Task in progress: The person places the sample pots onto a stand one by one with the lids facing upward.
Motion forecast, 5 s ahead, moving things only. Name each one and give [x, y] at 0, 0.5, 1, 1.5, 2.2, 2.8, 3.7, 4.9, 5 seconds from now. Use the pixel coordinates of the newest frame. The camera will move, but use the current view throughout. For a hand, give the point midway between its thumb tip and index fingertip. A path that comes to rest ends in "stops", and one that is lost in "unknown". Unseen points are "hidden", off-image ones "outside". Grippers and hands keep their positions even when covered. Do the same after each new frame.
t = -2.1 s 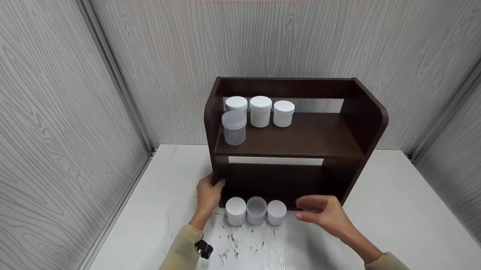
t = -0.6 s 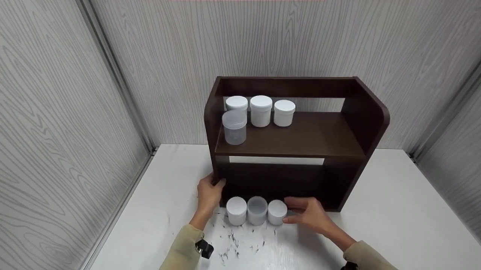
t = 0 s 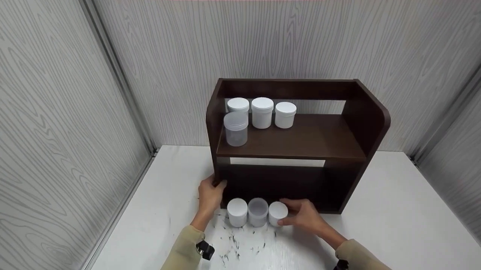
white sample pot: [278, 214] [278, 214] [279, 214] [279, 215] [280, 215] [284, 214] [284, 213] [282, 198] [282, 196]
right hand: [276, 206] [276, 206] [276, 207] [277, 207] [277, 207] [281, 207] [281, 206] [279, 191] [278, 188]

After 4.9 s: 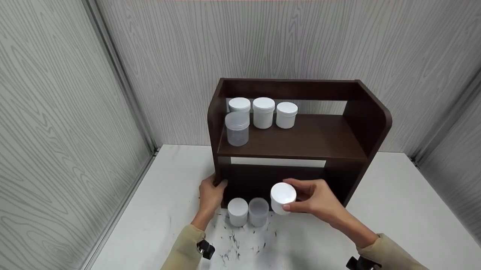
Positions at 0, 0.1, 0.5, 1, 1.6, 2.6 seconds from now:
white sample pot: [283, 198] [283, 196] [281, 188] [281, 175] [279, 157] [268, 131]
right hand: [279, 191] [279, 188] [278, 180] [278, 166] [276, 148] [264, 122]

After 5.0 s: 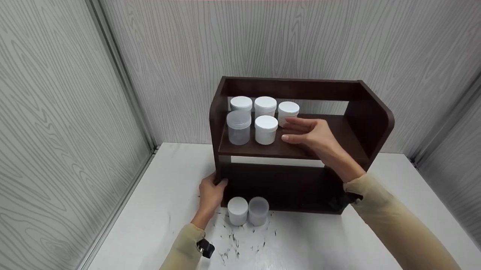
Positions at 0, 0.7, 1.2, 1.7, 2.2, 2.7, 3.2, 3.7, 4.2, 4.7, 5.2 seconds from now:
right hand: [281, 124] [297, 170] [304, 197] [304, 211] [298, 217] [283, 213] [267, 205] [258, 202] stops

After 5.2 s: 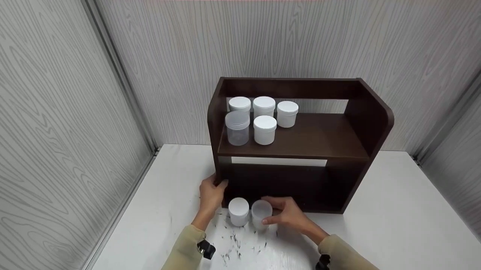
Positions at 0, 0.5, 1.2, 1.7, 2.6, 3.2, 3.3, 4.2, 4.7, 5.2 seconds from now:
translucent sample pot: [262, 214] [262, 216] [266, 221] [273, 221] [279, 217] [283, 212] [285, 211] [294, 193] [300, 179] [305, 163]
right hand: [259, 206] [259, 207] [264, 211] [270, 211] [276, 208] [280, 204] [281, 202] [292, 184] [298, 170] [304, 153]

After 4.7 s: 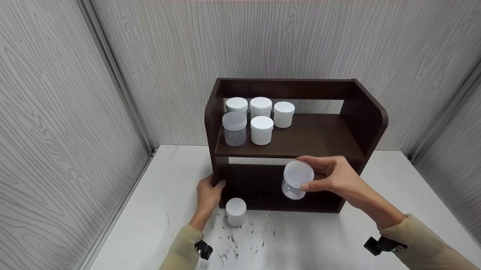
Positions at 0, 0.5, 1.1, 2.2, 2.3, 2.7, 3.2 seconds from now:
translucent sample pot: [297, 179] [302, 163] [300, 141] [290, 127] stops
right hand: [295, 170] [300, 153] [298, 131] [287, 114] stops

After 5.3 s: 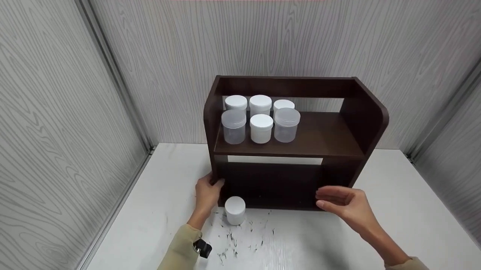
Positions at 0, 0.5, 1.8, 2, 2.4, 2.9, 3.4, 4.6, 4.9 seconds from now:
right hand: [314, 193] [307, 203] [250, 206] [246, 203] [237, 200] [233, 201] [235, 203] [236, 204] [240, 205]

